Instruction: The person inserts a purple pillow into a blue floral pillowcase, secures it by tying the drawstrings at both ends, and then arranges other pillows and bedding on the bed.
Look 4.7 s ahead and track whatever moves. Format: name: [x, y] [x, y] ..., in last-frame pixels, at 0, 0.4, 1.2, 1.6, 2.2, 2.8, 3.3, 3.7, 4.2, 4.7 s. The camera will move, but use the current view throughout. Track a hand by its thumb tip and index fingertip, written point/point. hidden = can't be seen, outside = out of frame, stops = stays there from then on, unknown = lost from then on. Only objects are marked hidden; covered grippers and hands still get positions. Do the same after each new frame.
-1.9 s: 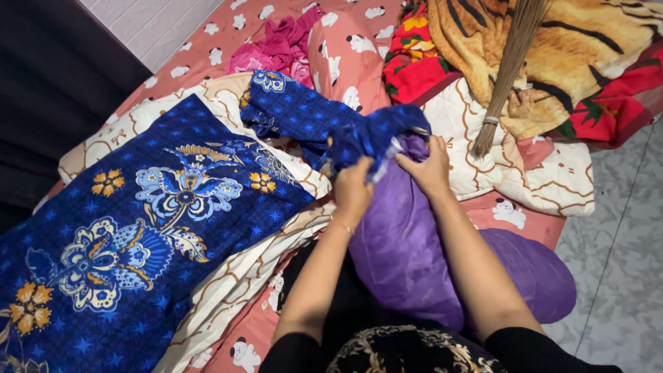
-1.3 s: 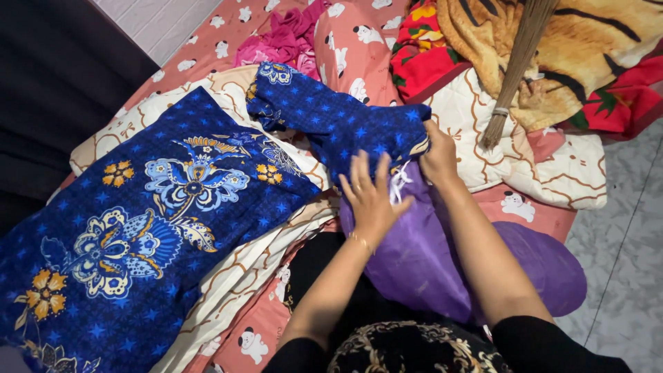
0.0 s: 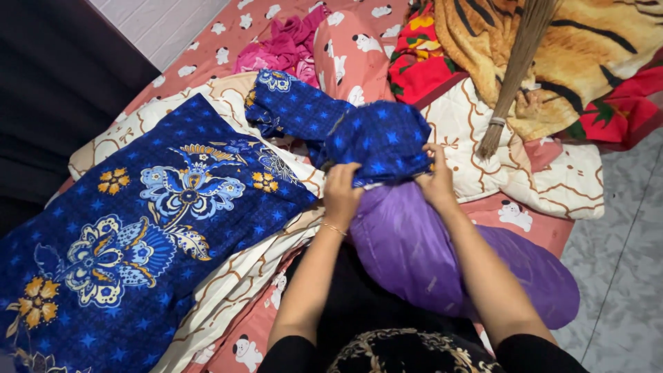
purple bolster pillow: [430, 259] [429, 244] [449, 229] [466, 204] [450, 204] [453, 194] [440, 209] [456, 221] [431, 206] [396, 219]
blue floral drawstring bolster case: [347, 130] [351, 123] [346, 117] [338, 112] [337, 110] [341, 100] [363, 115] [347, 121] [351, 95] [345, 100]
left hand: [356, 184]/[357, 166] [347, 192]/[347, 178] [370, 178]/[359, 168] [364, 174]/[358, 162] [339, 145]/[343, 132] [340, 139]/[338, 137] [416, 194]/[399, 178] [384, 193]/[347, 174] [372, 144]/[360, 121] [344, 154]/[322, 129]
right hand: [408, 168]/[423, 145] [435, 147]/[447, 137] [423, 156]/[425, 142] [375, 191]/[388, 128] [427, 148]/[419, 127] [446, 126]/[444, 116] [447, 119]/[462, 106] [454, 202]/[455, 163] [449, 200]/[443, 181] [433, 138]/[434, 139]

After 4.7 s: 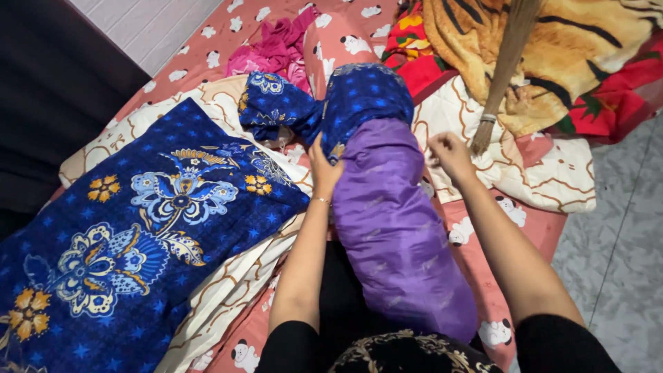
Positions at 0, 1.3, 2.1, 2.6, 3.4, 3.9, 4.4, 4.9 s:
purple bolster pillow: [394, 223] [386, 241] [389, 222] [401, 224] [395, 256] [400, 251] [419, 255] [419, 236]
blue floral drawstring bolster case: [342, 104] [360, 120] [341, 96] [331, 106] [352, 123] [358, 122] [373, 127] [377, 125]
left hand: [341, 158]/[319, 133] [326, 169]/[328, 161] [350, 171]/[356, 166] [333, 183]/[330, 186] [416, 209]/[414, 209] [346, 177]/[345, 166] [406, 201]/[411, 186] [359, 207]/[354, 193]
right hand: [430, 142]/[431, 143] [424, 178]/[427, 161] [399, 128]/[400, 124] [393, 173]/[399, 138] [366, 165]/[364, 144] [409, 186]/[411, 177] [414, 216]/[421, 169] [444, 171]/[450, 158]

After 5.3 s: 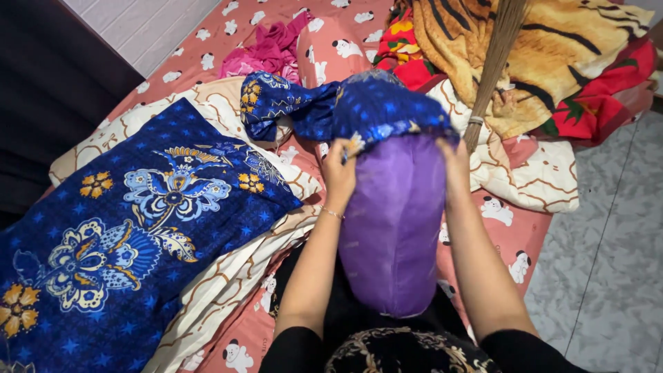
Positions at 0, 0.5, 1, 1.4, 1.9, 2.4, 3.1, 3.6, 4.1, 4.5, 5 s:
purple bolster pillow: [392, 212] [393, 254] [411, 249] [415, 257] [432, 248] [421, 233] [406, 298] [406, 275] [405, 209] [400, 195] [389, 220]
blue floral drawstring bolster case: [368, 109] [375, 116] [388, 127] [397, 127] [401, 127] [400, 112] [404, 151] [399, 143] [373, 87] [356, 94] [366, 95]
left hand: [355, 154]/[354, 148] [392, 186]/[397, 177] [357, 196]/[361, 177] [381, 212]/[385, 198] [369, 189]/[372, 174] [379, 197]/[380, 188] [380, 259]/[369, 254] [383, 245]/[357, 212] [356, 168]/[369, 164] [335, 179]/[327, 172] [381, 156]/[383, 151]
right hand: [439, 141]/[439, 132] [387, 205]/[398, 169] [428, 179]/[429, 162] [410, 239]/[446, 185] [462, 206]/[471, 197] [462, 198]/[470, 197] [432, 286]/[439, 276] [438, 193]/[434, 182] [386, 121]/[411, 83] [408, 163]/[418, 134] [390, 210]/[405, 172]

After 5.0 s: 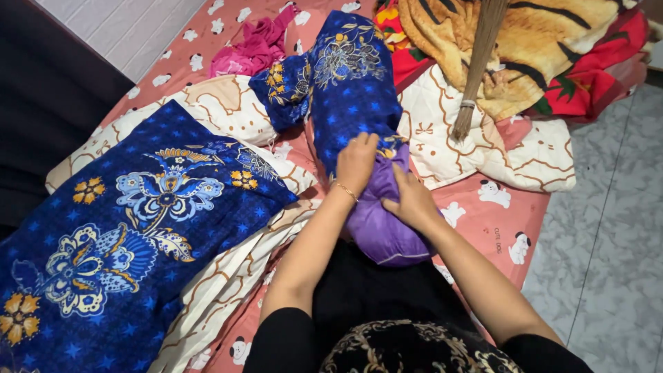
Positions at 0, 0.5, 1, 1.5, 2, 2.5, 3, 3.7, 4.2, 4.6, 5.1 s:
purple bolster pillow: [383, 212] [387, 206] [406, 197] [403, 204] [375, 171] [390, 202] [383, 207] [364, 217] [382, 185] [402, 185] [408, 197]
blue floral drawstring bolster case: [352, 88] [355, 93] [370, 99] [366, 95] [350, 92] [356, 92] [346, 97] [347, 112] [360, 91] [367, 95] [374, 98]
left hand: [371, 148]/[373, 143] [356, 177]/[356, 167] [365, 204]/[364, 196] [379, 180]/[373, 165] [413, 207]/[414, 201] [373, 167]/[368, 146] [349, 185]/[341, 172] [409, 216]/[409, 211] [328, 164]/[322, 147] [361, 191]/[359, 185] [375, 191]/[374, 183]
right hand: [384, 202]/[396, 163] [399, 163]/[405, 150] [446, 141]/[446, 137] [401, 266]/[428, 204] [392, 199]/[397, 152] [405, 201]/[417, 169] [391, 228]/[377, 195] [394, 176]/[393, 165] [427, 160]/[421, 155] [434, 159]/[428, 154] [395, 248]/[387, 226]

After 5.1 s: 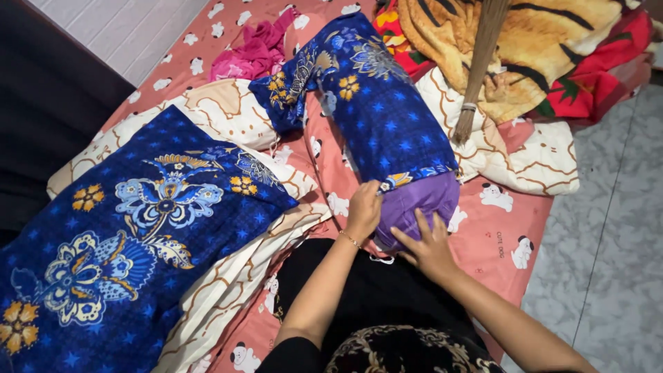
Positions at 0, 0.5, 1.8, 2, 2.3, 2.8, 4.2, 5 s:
purple bolster pillow: [414, 202] hidden [401, 195] hidden hidden hidden hidden hidden
blue floral drawstring bolster case: [381, 102] [382, 109] [383, 108] [375, 105] [386, 110] [387, 107] [377, 109] [393, 118]
left hand: [381, 195]/[380, 187] [417, 215]/[417, 210] [399, 162]/[399, 157] [404, 170]/[399, 166] [417, 220]/[417, 213] [408, 191]/[411, 184] [393, 158]/[397, 149] [411, 191]/[426, 184]
right hand: [400, 253]/[392, 230] [395, 172]/[404, 157] [429, 206]/[427, 206] [421, 205]/[430, 197] [426, 202]/[421, 193] [424, 285]/[419, 287] [413, 264]/[423, 272] [455, 261]/[456, 279]

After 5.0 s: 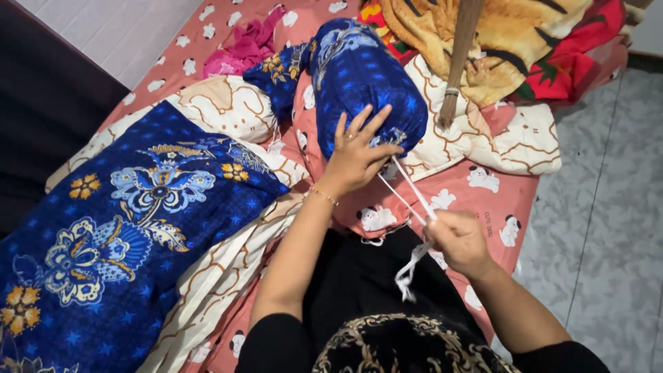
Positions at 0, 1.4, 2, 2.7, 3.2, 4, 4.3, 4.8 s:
blue floral drawstring bolster case: [363, 91] [365, 107] [359, 104] [361, 97] [368, 100] stops
left hand: [387, 164]/[400, 155] [396, 201]/[401, 211] [381, 193]/[384, 189] [380, 181]/[386, 172] [399, 187]/[401, 180] [393, 187]/[391, 183] stops
right hand: [431, 225]/[434, 243] [407, 272]/[422, 276] [418, 238]/[423, 242] [417, 160]/[416, 161] [401, 165]/[402, 163] [397, 190]/[400, 186] [396, 189]/[398, 186] [406, 187]/[406, 187]

